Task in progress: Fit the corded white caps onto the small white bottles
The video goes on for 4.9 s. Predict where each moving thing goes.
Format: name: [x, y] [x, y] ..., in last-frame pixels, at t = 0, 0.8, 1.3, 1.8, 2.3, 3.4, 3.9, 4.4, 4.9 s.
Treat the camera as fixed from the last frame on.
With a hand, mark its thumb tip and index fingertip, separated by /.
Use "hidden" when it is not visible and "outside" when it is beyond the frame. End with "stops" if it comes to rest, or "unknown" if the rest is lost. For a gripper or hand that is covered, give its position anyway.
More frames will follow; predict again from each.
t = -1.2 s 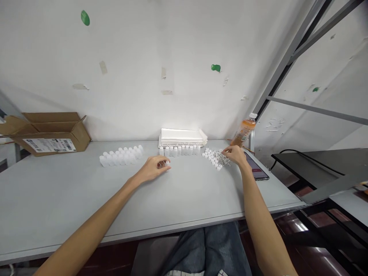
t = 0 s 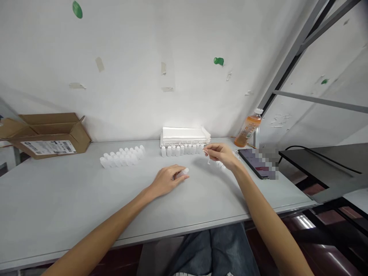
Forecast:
small white bottle: [182, 173] [180, 170] [179, 168] [177, 168] [177, 168] [180, 167] stops
thin white cord with plug: [206, 155] [189, 172] [187, 168] [186, 166] [183, 167] [188, 164] [189, 162] [185, 163] [186, 165]
left hand: [187, 175]/[185, 176] [186, 171]/[183, 178] [179, 164]/[181, 174] [178, 163]/[179, 174] [177, 166]/[176, 176] [181, 169]/[183, 172] [180, 168]/[186, 166] [176, 167]/[184, 162] [180, 169]/[185, 164]
right hand: [206, 150]/[205, 152] [187, 166]/[183, 169] [184, 168]/[178, 167] [182, 169]/[178, 166] [182, 169]/[177, 167] [185, 166]/[183, 165] [187, 165]/[186, 163] [187, 162]/[182, 163] [186, 167]/[180, 164]

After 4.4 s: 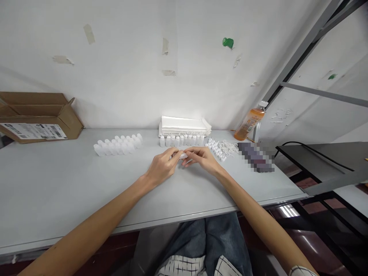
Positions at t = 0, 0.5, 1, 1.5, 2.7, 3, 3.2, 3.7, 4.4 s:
small white bottle: [179, 156] [180, 158] [180, 158] [179, 157] [176, 158] [171, 154] [170, 154] [170, 156] [178, 157]
thin white cord with plug: [185, 153] [186, 156] [186, 156] [185, 156] [183, 155] [182, 149] [180, 151] [176, 164] hidden
small white cap: hidden hidden hidden hidden hidden hidden hidden [218, 147] [185, 155]
left hand: [175, 157]/[183, 153] [180, 160]/[185, 155] [180, 159]/[187, 155] [179, 158]/[185, 153] [182, 158]/[184, 153] [177, 154]/[178, 152] [176, 151]/[176, 156] [177, 155]/[172, 158] [178, 161]/[183, 153]
right hand: [188, 153]/[181, 154] [186, 158]/[179, 155] [187, 157]/[182, 154] [186, 157]/[180, 155] [185, 156]/[180, 155] [199, 144]/[195, 143] [217, 141]/[216, 143] [219, 147]/[217, 149] [187, 152]/[186, 155]

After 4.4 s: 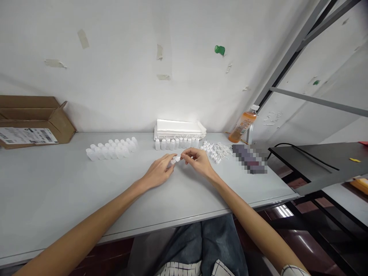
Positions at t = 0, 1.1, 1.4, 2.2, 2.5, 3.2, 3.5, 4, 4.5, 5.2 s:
small white bottle: [173, 160] [171, 164] [172, 166] [172, 166] [172, 168] [173, 166] stops
small white cap: [179, 158] [177, 164] [176, 165] [176, 166] [176, 167] [178, 165] stops
left hand: [173, 164]/[179, 156] [172, 166]/[176, 163] [173, 168]/[175, 170] [174, 168]/[177, 170] [174, 169]/[176, 170] [176, 169]/[179, 167] [178, 168]/[181, 165] [179, 169]/[179, 165] [176, 167]/[177, 164] [174, 168]/[175, 168]
right hand: [182, 155]/[181, 158] [177, 164]/[175, 164] [177, 162]/[181, 171] [176, 163]/[182, 173] [175, 168]/[177, 167] [177, 164]/[178, 169] [177, 166]/[175, 166] [179, 165]/[178, 164] [178, 166]/[177, 165] [178, 166]/[177, 166]

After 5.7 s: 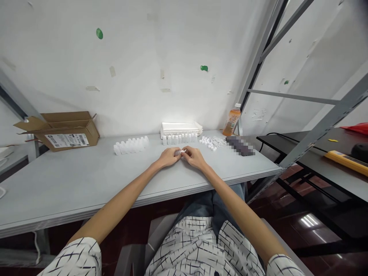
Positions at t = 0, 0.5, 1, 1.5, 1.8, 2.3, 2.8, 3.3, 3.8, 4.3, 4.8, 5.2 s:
small white bottle: [178, 153] [180, 155] [180, 155] [179, 155] [177, 152] [178, 149] [177, 151] [177, 151] [175, 146] [175, 147] [172, 145] [172, 145]
small white cap: [182, 152] [183, 153] [183, 153] [182, 153] [180, 151] [181, 148] [180, 151] [181, 150] [179, 143] [178, 145] [174, 142] [174, 142]
left hand: [181, 155]/[181, 156] [182, 156]/[181, 157] [183, 156]/[182, 157] [183, 155]/[182, 157] [180, 153]/[179, 154] [179, 149]/[181, 148] [179, 152]/[182, 150] [178, 153]/[181, 152] [179, 147]/[180, 146] [177, 147]/[179, 146] [178, 145]/[175, 145] [177, 144]/[174, 147]
right hand: [182, 153]/[181, 153] [183, 151]/[185, 158] [183, 152]/[184, 155] [182, 153]/[184, 156] [179, 149]/[183, 154] [181, 148]/[181, 150] [181, 150]/[185, 153] [182, 150]/[186, 153] [185, 142]/[186, 148] [184, 143]/[186, 148] [183, 149]/[183, 148] [180, 152]/[180, 150]

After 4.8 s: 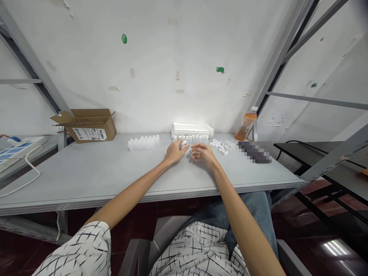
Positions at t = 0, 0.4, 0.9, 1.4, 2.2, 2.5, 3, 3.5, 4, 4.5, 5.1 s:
small white bottle: [182, 145] [182, 145] [181, 144] [182, 145] [187, 151] [186, 150] [187, 153] [187, 153] [187, 151] [172, 140] [170, 140]
small white cap: [185, 142] [184, 142] [183, 142] [185, 143] [190, 149] [190, 149] [190, 152] [190, 152] [190, 149] [173, 135] [170, 136]
left hand: [188, 145]/[186, 145] [187, 144]/[184, 148] [188, 144]/[185, 148] [189, 146]/[185, 150] [192, 149]/[188, 154] [192, 149]/[188, 156] [190, 153]/[186, 158] [190, 153]/[188, 156] [187, 152]/[190, 149] [175, 137]/[174, 135] [172, 143]/[170, 136]

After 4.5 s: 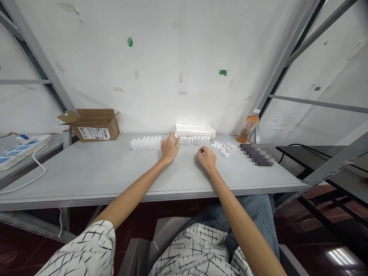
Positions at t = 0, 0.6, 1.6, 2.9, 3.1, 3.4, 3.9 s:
small white bottle: [159, 142] [159, 142] [159, 142] [159, 139] [160, 144] [170, 143] [175, 147]
left hand: [177, 138]/[176, 135] [173, 144]/[172, 137] [176, 144]/[174, 143] [159, 139]/[159, 138] [160, 141]/[159, 141] [170, 147]/[171, 147] [178, 146]/[178, 147]
right hand: [201, 152]/[198, 153] [200, 153]/[197, 154] [199, 154]/[195, 155] [199, 155]/[195, 156] [198, 154]/[195, 156] [200, 150]/[198, 151] [239, 148]/[239, 142]

